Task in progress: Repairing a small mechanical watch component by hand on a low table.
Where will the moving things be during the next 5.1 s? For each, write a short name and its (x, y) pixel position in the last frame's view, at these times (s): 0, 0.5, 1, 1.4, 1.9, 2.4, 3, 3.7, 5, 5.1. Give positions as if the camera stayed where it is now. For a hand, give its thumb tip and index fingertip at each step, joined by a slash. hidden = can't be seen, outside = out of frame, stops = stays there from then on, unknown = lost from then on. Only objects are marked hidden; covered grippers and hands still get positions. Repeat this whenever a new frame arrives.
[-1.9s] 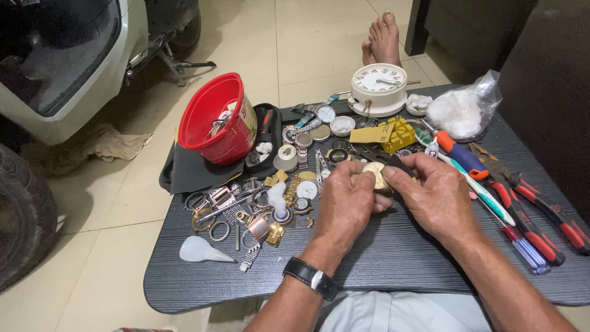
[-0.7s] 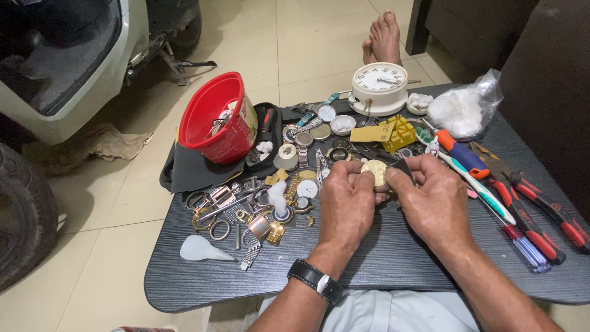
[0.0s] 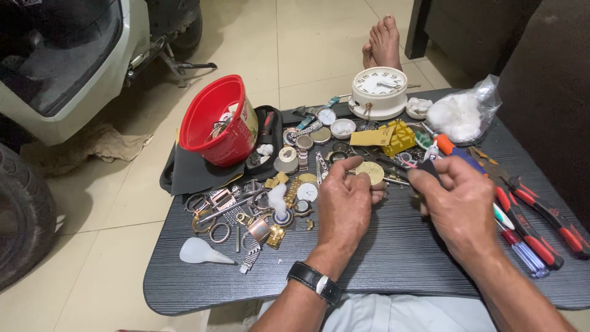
small piece of dark sandpaper: (426, 170) (400, 166) (392, 168) (390, 170) (391, 171) (389, 174) (389, 173) (389, 170) (389, 172) (398, 166)
right hand: (416, 177)/(419, 178) (387, 166)/(396, 159) (381, 164)/(386, 149) (387, 171)/(392, 153) (384, 175)/(397, 148) (381, 181)/(389, 156) (380, 179)/(392, 156) (381, 178)/(392, 155) (382, 177)/(395, 151) (389, 168)/(402, 146)

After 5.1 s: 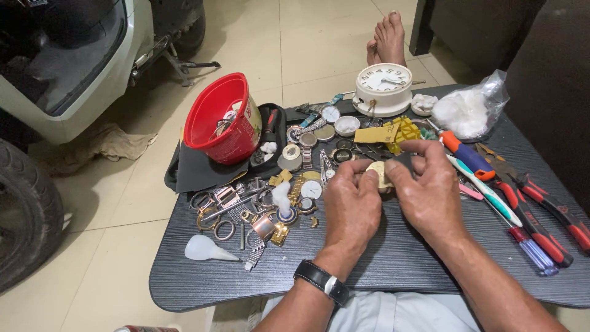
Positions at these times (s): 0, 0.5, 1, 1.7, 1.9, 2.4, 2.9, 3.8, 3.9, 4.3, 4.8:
round gold watch dial: (378, 174) (372, 170) (372, 169) hidden hidden hidden (379, 162) (342, 146) (339, 144) (343, 146) (343, 146)
small piece of dark sandpaper: (402, 163) (391, 167) (393, 169) (401, 163) (390, 167) (392, 170) (382, 177) stops
left hand: (367, 175)/(370, 164) (358, 171)/(360, 162) (360, 172)/(360, 163) (367, 171)/(382, 174) (379, 174)/(387, 182) (375, 173)/(381, 180) (364, 168)/(373, 174) (334, 146)/(338, 147) (330, 145)/(323, 150) (334, 152)/(329, 155) (335, 149)/(333, 154)
right hand: (393, 165)/(406, 143) (386, 172)/(403, 145) (394, 160)/(400, 147) (401, 159)/(416, 139) (396, 157)/(408, 143) (394, 165)/(407, 144) (381, 168)/(387, 163) (389, 167)/(390, 165) (388, 166)/(388, 164) (385, 167)/(386, 167) (382, 168)/(385, 167)

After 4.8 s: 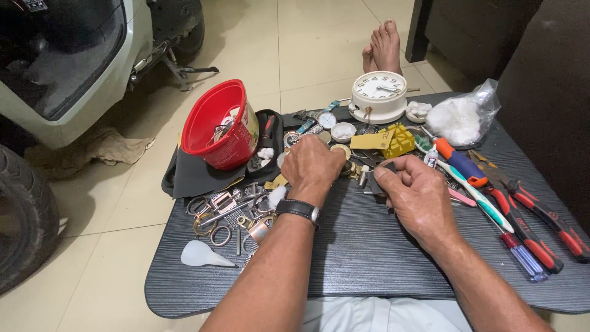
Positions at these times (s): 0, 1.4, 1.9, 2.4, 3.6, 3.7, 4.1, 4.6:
round gold watch dial: (340, 152) (373, 185) (375, 188) (381, 183) (379, 193) (375, 189) (377, 190) (372, 183)
small piece of dark sandpaper: (379, 180) (386, 172) (388, 173) (395, 170) (389, 172) stops
left hand: (333, 155)/(331, 159) (355, 180)/(362, 176) (355, 181)/(363, 179) (367, 180)/(363, 171) (361, 186)/(357, 162) (357, 184)/(351, 160) stops
right hand: (379, 173)/(382, 173) (380, 174)/(383, 172) (383, 175)/(385, 169) (391, 167)/(394, 164) (383, 176)/(385, 171) (382, 177)/(383, 171) (383, 175)/(385, 170) (381, 171)/(388, 169)

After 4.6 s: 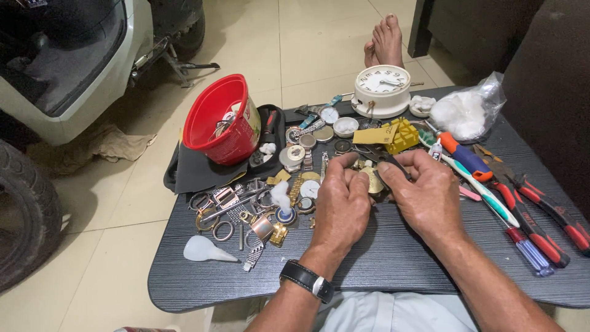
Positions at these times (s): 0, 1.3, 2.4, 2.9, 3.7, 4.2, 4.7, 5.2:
round gold watch dial: (372, 180) (362, 171) (365, 179) (367, 170) (372, 174) (348, 164) (357, 168) (365, 172)
small piece of dark sandpaper: (391, 165) (396, 167) (383, 169) (387, 166) (391, 164) (408, 167) (393, 167) (385, 163)
left hand: (357, 178)/(353, 157) (352, 173)/(354, 161) (359, 176)/(359, 169) (358, 171)/(360, 163) (363, 174)/(360, 166) (344, 167)/(338, 155) (351, 167)/(348, 159) (355, 172)/(355, 163)
right hand: (381, 167)/(388, 165) (391, 163)/(398, 163) (376, 173)/(385, 171) (383, 165)/(391, 166) (389, 161)/(394, 161) (403, 170)/(409, 164) (390, 164)/(396, 167) (385, 164)/(389, 164)

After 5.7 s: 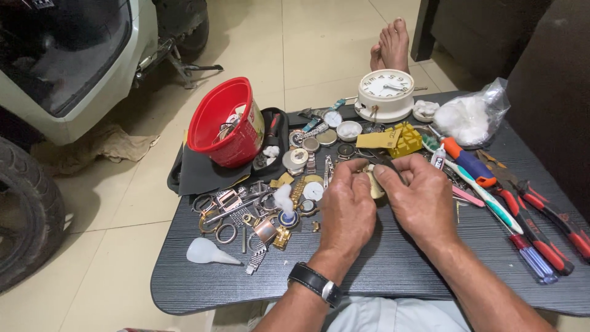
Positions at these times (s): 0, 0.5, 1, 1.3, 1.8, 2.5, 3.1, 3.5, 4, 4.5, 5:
round gold watch dial: (374, 185) (375, 193) (383, 197) (375, 185) (368, 182) (373, 180) (375, 187) (376, 188) (383, 184) (380, 187) (377, 180)
small piece of dark sandpaper: (388, 168) (387, 172) (387, 170) (389, 167) (388, 172) (394, 172) (391, 171) (390, 173) (406, 166) (398, 170) (399, 169)
left hand: (352, 176)/(359, 162) (358, 179)/(359, 164) (365, 181)/(368, 166) (358, 176)/(355, 161) (352, 174)/(350, 160) (363, 179)/(361, 164) (358, 180)/(355, 161) (358, 177)/(355, 161) (387, 189)/(369, 167) (369, 177)/(359, 165) (372, 185)/(373, 168)
right hand: (381, 170)/(387, 171) (378, 179)/(383, 175) (379, 176)/(385, 175) (380, 176)/(388, 174) (381, 177)/(390, 177) (385, 170)/(393, 170) (383, 177)/(388, 176) (381, 179)/(385, 179) (396, 163)/(401, 162) (385, 171)/(394, 167) (389, 170)/(397, 169)

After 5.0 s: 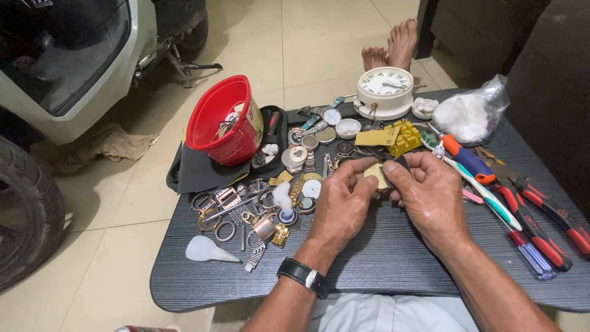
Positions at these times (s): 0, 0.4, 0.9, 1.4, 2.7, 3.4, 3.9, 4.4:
small piece of dark sandpaper: (399, 165) (399, 165) (395, 166) (389, 166) (411, 159) (397, 179) (398, 177) (399, 172)
left hand: (372, 181)/(373, 164) (367, 179)/(361, 156) (369, 174)/(360, 157) (362, 175)/(358, 157) (362, 173)/(361, 162) (359, 176)/(358, 158) (367, 179)/(358, 159) (370, 175)/(379, 177)
right hand: (388, 166)/(396, 165) (386, 167)/(394, 167) (388, 170)/(393, 169) (380, 170)/(386, 168) (402, 155)/(413, 149) (385, 183)/(393, 160) (389, 176)/(396, 159) (394, 173)/(407, 140)

